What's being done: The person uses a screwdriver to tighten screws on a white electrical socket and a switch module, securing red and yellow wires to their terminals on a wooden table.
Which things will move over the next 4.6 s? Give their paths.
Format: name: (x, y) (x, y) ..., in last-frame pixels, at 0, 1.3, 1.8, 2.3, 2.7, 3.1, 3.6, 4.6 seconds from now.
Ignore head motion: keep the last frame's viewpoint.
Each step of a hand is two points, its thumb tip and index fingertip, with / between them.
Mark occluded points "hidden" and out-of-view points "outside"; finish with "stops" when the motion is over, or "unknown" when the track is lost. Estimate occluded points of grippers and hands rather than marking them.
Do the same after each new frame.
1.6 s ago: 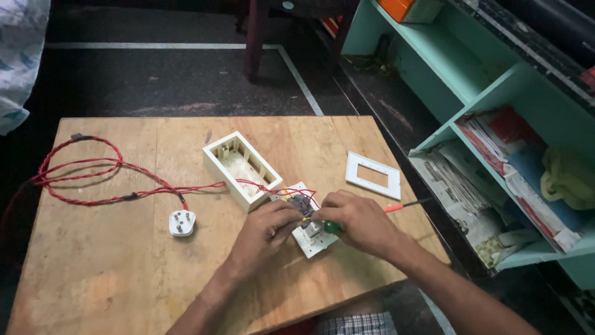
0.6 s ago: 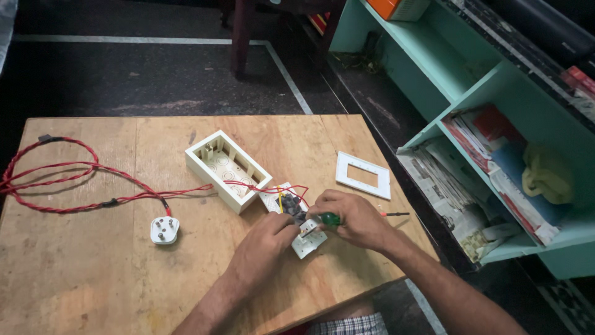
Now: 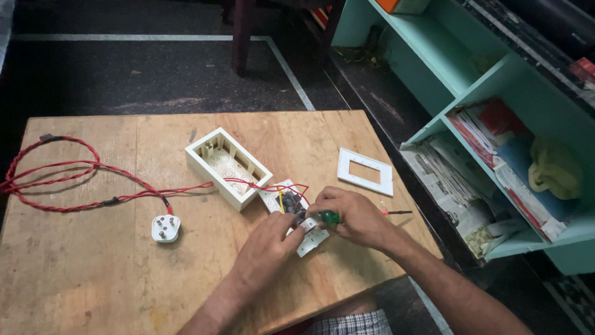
left hand: (293, 245)/(300, 230) (290, 241)/(297, 229) (290, 240)/(299, 226) (291, 236)/(297, 226) (286, 230)/(290, 216) (286, 222)/(287, 229) (293, 223)/(294, 226) (293, 232)/(296, 224)

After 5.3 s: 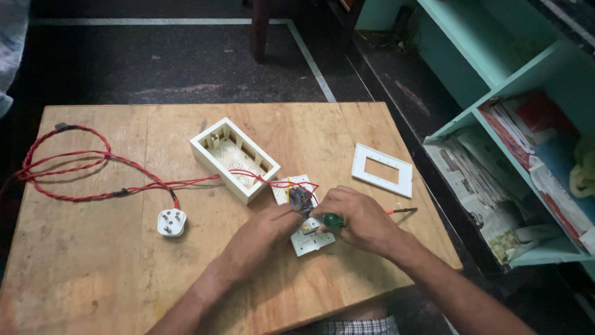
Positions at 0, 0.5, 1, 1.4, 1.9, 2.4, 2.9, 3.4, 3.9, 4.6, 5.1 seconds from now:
green-handled screwdriver: (368, 215) (368, 215) (369, 217) (369, 217) (368, 217) (372, 221) (375, 221) (374, 220) (375, 226) (524, 181) (455, 188)
left hand: (296, 229)/(306, 214) (301, 229)/(301, 218) (310, 232)/(308, 208) (287, 231)/(295, 210) (300, 225)/(291, 207) (298, 235)/(291, 213) (296, 215)/(295, 224) (295, 214)/(301, 217) (299, 215)/(305, 220) stops
right hand: (320, 231)/(313, 216) (318, 232)/(313, 215) (322, 231)/(322, 214) (322, 231)/(327, 216) (315, 231)/(327, 215) (319, 232)/(328, 216) (319, 234)/(322, 214) (316, 228)/(325, 215) (319, 232)/(325, 215) outside outside/(507, 177)

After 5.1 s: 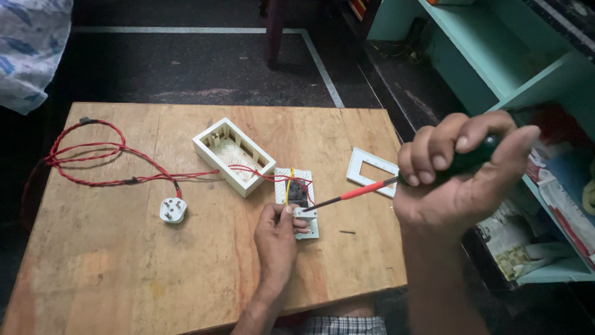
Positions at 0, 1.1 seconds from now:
green-handled screwdriver: (409, 176) (396, 180)
right hand: (528, 144)/(456, 167) (493, 126)/(445, 159)

